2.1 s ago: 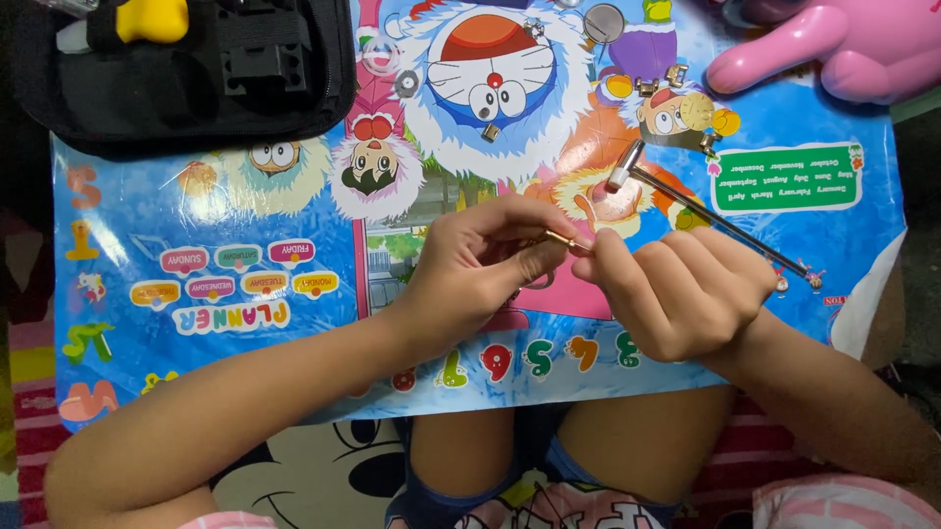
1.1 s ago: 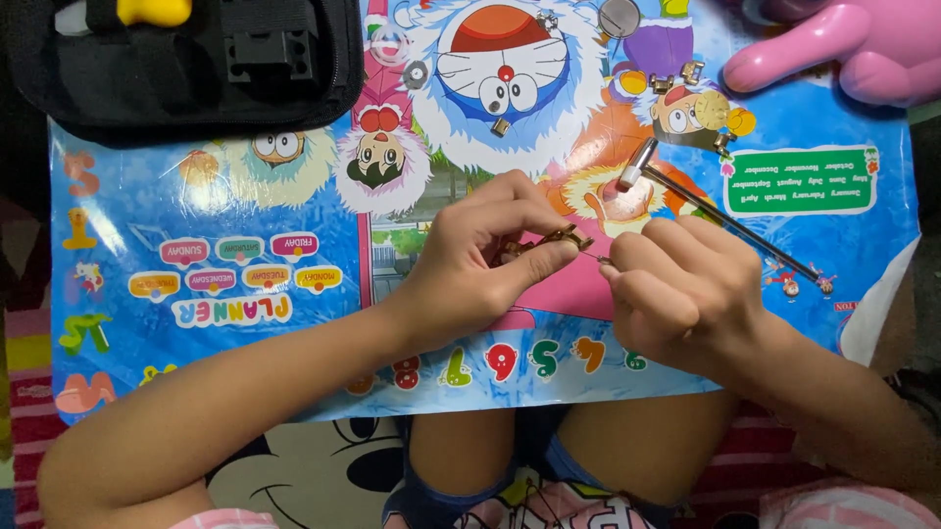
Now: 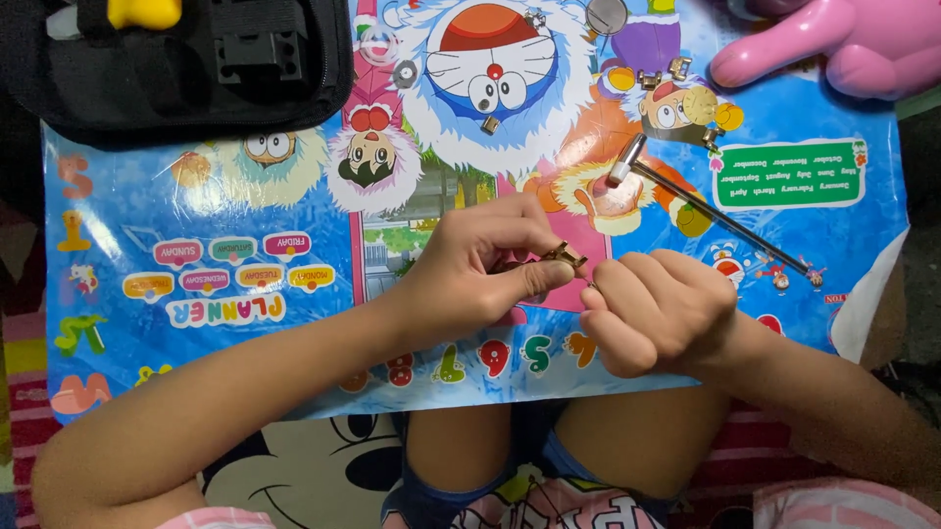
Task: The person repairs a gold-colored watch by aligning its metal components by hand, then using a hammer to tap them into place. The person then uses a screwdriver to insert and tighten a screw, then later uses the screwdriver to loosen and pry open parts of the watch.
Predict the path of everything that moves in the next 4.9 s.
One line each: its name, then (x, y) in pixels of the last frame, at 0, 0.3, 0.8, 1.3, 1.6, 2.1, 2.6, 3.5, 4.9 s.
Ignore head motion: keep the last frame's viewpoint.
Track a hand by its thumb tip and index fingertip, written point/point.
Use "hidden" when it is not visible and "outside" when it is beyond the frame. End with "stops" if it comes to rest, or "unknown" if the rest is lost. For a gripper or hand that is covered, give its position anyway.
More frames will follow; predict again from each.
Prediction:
gold metal watch: (532, 260) (530, 261) (541, 246) (528, 228) (524, 231) (523, 232) (529, 243) (525, 273) (484, 188)
small silver screwdriver: (590, 284) (585, 276) (593, 262) (577, 261) (578, 267) (573, 267) (578, 264) (636, 283) (705, 125)
small gold clasp piece: hidden hidden hidden hidden hidden hidden hidden (573, 260) (525, 170)
left hand: (568, 276)/(567, 273) (566, 276)/(566, 273) (562, 270)/(591, 239) (550, 245)/(561, 232) (550, 245)/(559, 230) (547, 251)/(557, 239) (560, 261)/(564, 255) (566, 271)/(570, 268) (513, 174)/(512, 178)
right hand: (593, 273)/(615, 311) (589, 276)/(617, 303) (600, 268)/(648, 287) (583, 285)/(592, 241) (573, 288)/(578, 306) (574, 289)/(592, 321) (571, 276)/(583, 306) (599, 237)/(583, 219) (639, 138)/(692, 177)

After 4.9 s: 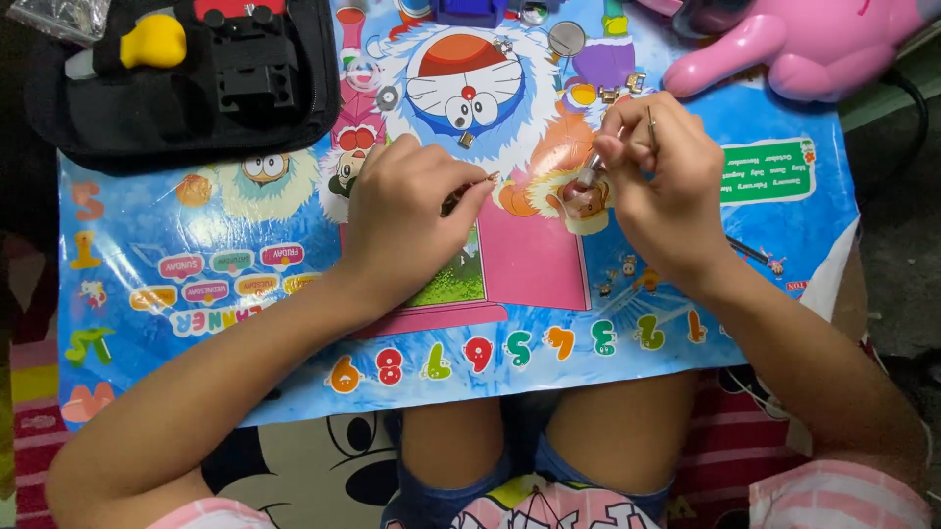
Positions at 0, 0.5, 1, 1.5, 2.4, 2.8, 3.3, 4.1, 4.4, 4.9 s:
gold metal watch: (456, 195) (453, 186) (450, 175) (508, 198) (494, 216) (483, 216) (502, 220) (495, 214) (474, 187) (473, 193)
small silver screwdriver: (651, 126) (561, 66) (570, 41) (543, 208) (606, 196) (603, 187) (633, 164) (627, 189) (533, 232) (521, 224)
left hand: (482, 181)/(481, 184) (488, 178)/(504, 167) (462, 175)/(477, 123) (518, 229)/(541, 215) (512, 237)/(527, 204) (517, 228)/(524, 204) (533, 228)/(531, 195) (517, 215)/(530, 208) (487, 188)/(502, 181) (483, 189)/(502, 188)
right hand: (596, 142)/(643, 174) (544, 106)/(579, 114) (577, 77)/(573, 89) (531, 228)/(544, 225) (541, 212)/(609, 241) (532, 216)/(605, 233) (549, 205)/(622, 226) (553, 199)/(613, 236) (559, 233)/(577, 273) (525, 231)/(521, 237)

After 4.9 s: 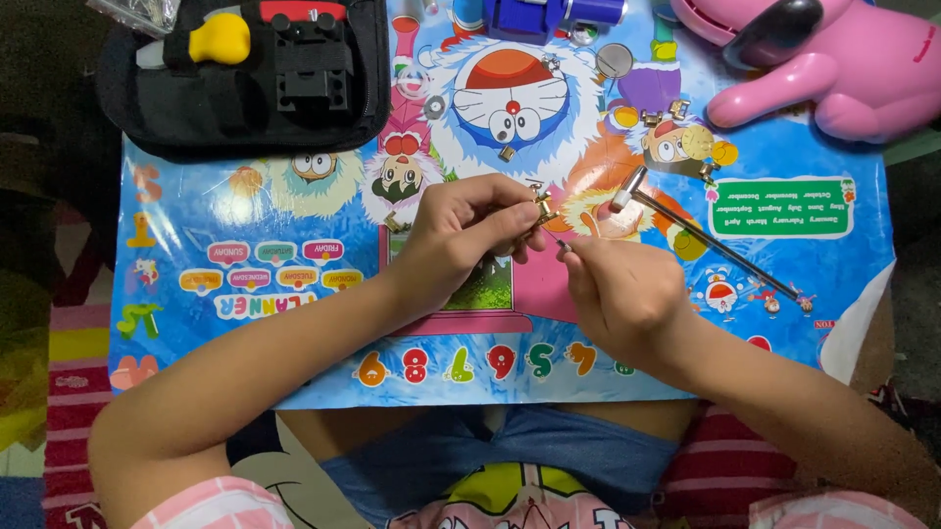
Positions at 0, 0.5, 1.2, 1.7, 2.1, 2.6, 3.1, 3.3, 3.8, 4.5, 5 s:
left hand: (531, 210)/(548, 209) (528, 205)/(548, 208) (531, 204)/(547, 208) (530, 205)/(547, 206) (536, 206)/(550, 207) (532, 200)/(547, 198) (539, 213)/(548, 209) (540, 210)/(548, 208) (542, 214)/(547, 222) (541, 218)/(549, 228) (545, 226)/(552, 238)
right hand: (567, 252)/(561, 257) (565, 248)/(561, 248) (561, 249)/(558, 250) (566, 245)/(563, 247) (564, 244)/(562, 249) (574, 243)/(549, 264) (562, 246)/(554, 264) (564, 239)/(576, 268) (567, 244)/(556, 255) (573, 244)/(551, 267) (577, 245)/(548, 264)

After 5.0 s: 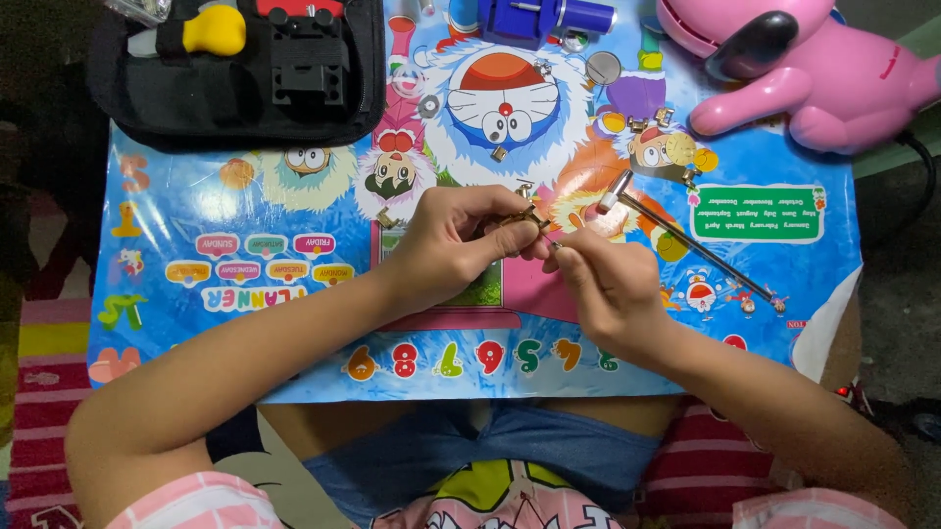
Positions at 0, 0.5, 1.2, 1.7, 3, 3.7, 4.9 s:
gold metal watch: (510, 222) (513, 229) (514, 232) (518, 228) (530, 245) (530, 268) (524, 212)
left hand: (542, 226)/(549, 237) (541, 252)/(550, 235) (534, 240)/(552, 226) (544, 236)/(547, 242) (501, 242)/(581, 189) (514, 246)/(579, 235) (543, 206)/(561, 227)
right hand: (572, 246)/(543, 264) (577, 241)/(556, 278) (580, 250)/(557, 284) (575, 250)/(554, 289) (594, 258)/(585, 301) (599, 270)/(583, 312) (586, 248)/(554, 275)

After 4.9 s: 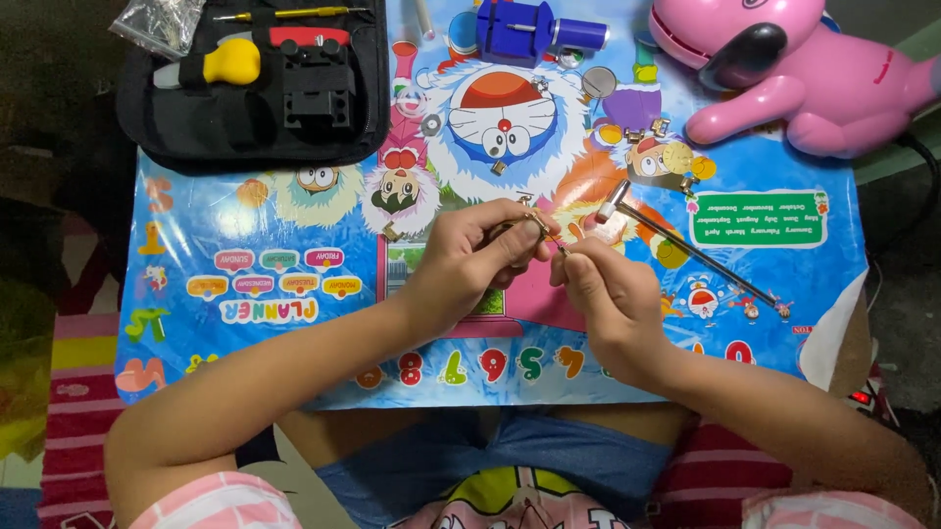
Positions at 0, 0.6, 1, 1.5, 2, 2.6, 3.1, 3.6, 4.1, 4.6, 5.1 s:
gold metal watch: (518, 225) (511, 237) (518, 232) (513, 233) (510, 232) (503, 226) (519, 229) (513, 260) (520, 280) (527, 287) (525, 257)
small silver screwdriver: (560, 248) (556, 257) (557, 252) (554, 251) (555, 244) (553, 244) (558, 248) (554, 260) (560, 290) (559, 291) (570, 273)
left hand: (535, 219)/(553, 238) (531, 234)/(540, 266) (534, 228)/(530, 264) (529, 231)/(532, 269) (528, 230)/(533, 264) (524, 225)/(532, 261) (542, 240)/(536, 291) (548, 269)/(515, 328) (552, 286)/(525, 341) (554, 302)/(516, 354) (548, 271)/(535, 309)
right hand: (579, 258)/(549, 284) (573, 270)/(546, 294) (576, 263)/(546, 287) (570, 258)/(548, 279) (570, 242)/(552, 274) (573, 246)/(552, 287) (576, 244)/(553, 282) (575, 249)/(549, 280) (560, 293)/(560, 291) (556, 296)/(561, 287) (573, 289)/(576, 267)

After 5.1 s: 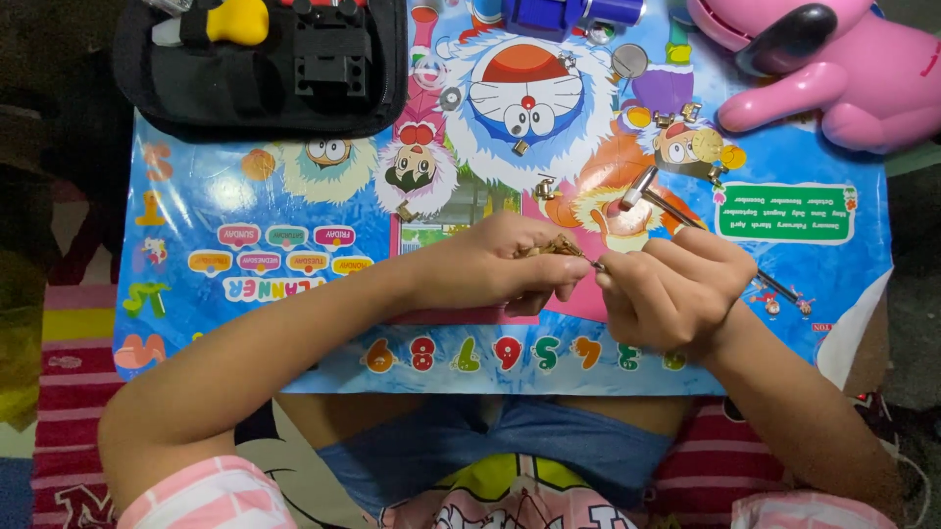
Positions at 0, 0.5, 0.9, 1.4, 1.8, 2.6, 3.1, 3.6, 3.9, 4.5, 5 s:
gold metal watch: (550, 247) (509, 219) (401, 109) (313, 60) (327, 75) hidden hidden hidden (449, 131) (402, 136) (291, 77)
small silver screwdriver: (597, 266) (597, 262) (579, 241) hidden hidden hidden hidden hidden hidden hidden hidden
left hand: (575, 264)/(558, 303) (531, 191)/(552, 216) (371, 67)/(445, 97) (262, 23)/(352, 73) (300, 40)/(372, 91) (302, 168)/(344, 187) (284, 230)/(326, 241) (299, 195)/(339, 209) (311, 190)/(350, 203) (333, 95)/(390, 121) (230, 20)/(326, 55)
right hand: (602, 284)/(603, 259) (607, 274)/(606, 263) (592, 219)/(600, 244) (576, 226)/(576, 235) (593, 231)/(596, 232) (632, 218)/(639, 212) (650, 202)/(660, 195) (633, 216)/(644, 202) (638, 210)/(647, 202) (571, 209)/(591, 206) (409, 185)/(404, 182)

